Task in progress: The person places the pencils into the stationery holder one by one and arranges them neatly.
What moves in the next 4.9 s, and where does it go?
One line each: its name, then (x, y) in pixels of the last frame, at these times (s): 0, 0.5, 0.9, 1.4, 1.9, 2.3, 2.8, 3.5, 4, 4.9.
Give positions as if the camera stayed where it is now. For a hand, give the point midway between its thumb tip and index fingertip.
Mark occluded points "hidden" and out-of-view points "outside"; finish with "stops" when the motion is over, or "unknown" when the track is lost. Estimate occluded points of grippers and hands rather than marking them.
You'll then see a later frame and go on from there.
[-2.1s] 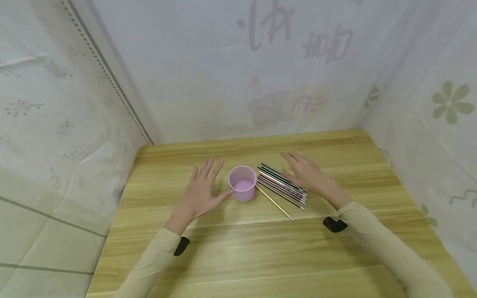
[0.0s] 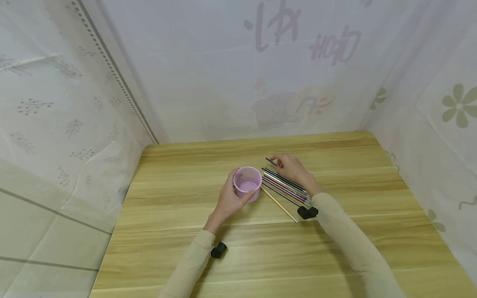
dark blue striped pencil: (287, 174) (282, 168) (269, 151) (249, 155) (244, 170) stops
black and white striped pencil: (288, 181) (288, 181) (288, 181) (288, 181) (288, 181) (288, 181) (288, 181) (288, 181) (289, 179) (288, 171)
right hand: (268, 165) (267, 155) (260, 136) (244, 140) (242, 155) (255, 150) (266, 154) (274, 169) (274, 172) (272, 159)

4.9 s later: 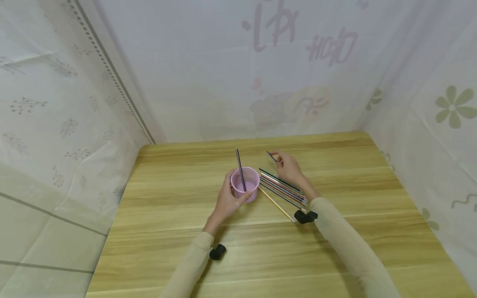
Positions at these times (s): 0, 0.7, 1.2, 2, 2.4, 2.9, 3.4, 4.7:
black and white striped pencil: (285, 171) (269, 159) (256, 147) (245, 169) stops
dark green pencil: (282, 181) (282, 181) (282, 181) (282, 181) (282, 181) (282, 181) (282, 181) (283, 169)
right hand: (270, 159) (262, 141) (254, 130) (240, 150) (247, 148) (260, 153) (267, 165) (267, 156)

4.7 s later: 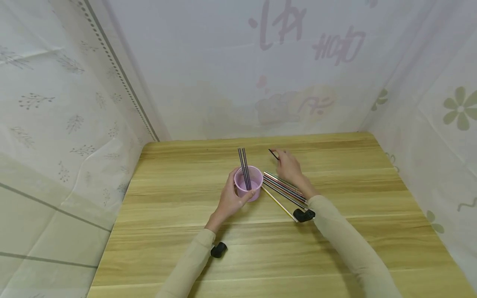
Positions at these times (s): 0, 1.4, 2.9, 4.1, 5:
dark green pencil: (287, 169) (254, 153) (247, 169) stops
right hand: (271, 156) (250, 136) (264, 156) (272, 174) (268, 164)

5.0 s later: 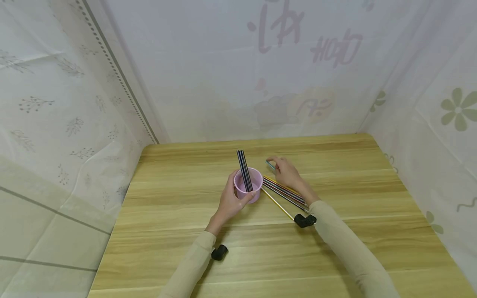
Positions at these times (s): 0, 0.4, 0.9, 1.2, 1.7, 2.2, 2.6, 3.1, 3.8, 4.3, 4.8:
teal pencil: (285, 177) (279, 168) (269, 153) (263, 148) (254, 157) (252, 165) (249, 170) stops
right hand: (267, 166) (262, 153) (263, 134) (260, 128) (249, 139) (246, 150) (249, 152) (259, 154) (266, 169) (268, 175) (269, 177)

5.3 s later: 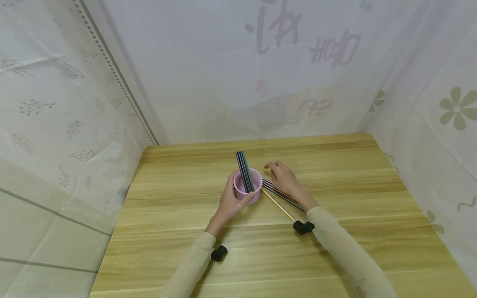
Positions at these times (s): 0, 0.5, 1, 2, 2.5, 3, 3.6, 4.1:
yellow and black pencil: (285, 182) (280, 170) (267, 163) (242, 167) (244, 171) stops
right hand: (264, 171) (260, 156) (251, 147) (235, 151) (238, 157) (250, 155) (263, 163) (269, 174)

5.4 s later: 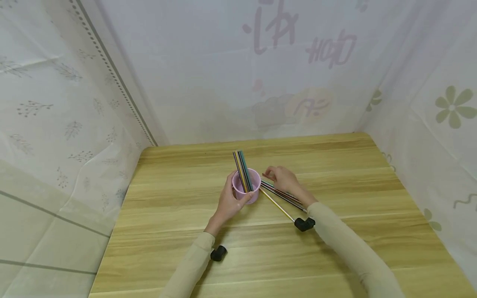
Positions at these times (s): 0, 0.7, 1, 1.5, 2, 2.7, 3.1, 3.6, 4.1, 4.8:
red pencil: (284, 186) (275, 166) (271, 157) (263, 141) (252, 156) (249, 169) stops
right hand: (267, 179) (263, 151) (262, 140) (259, 124) (247, 140) (249, 157) (258, 159) (265, 173) (265, 180) (268, 183)

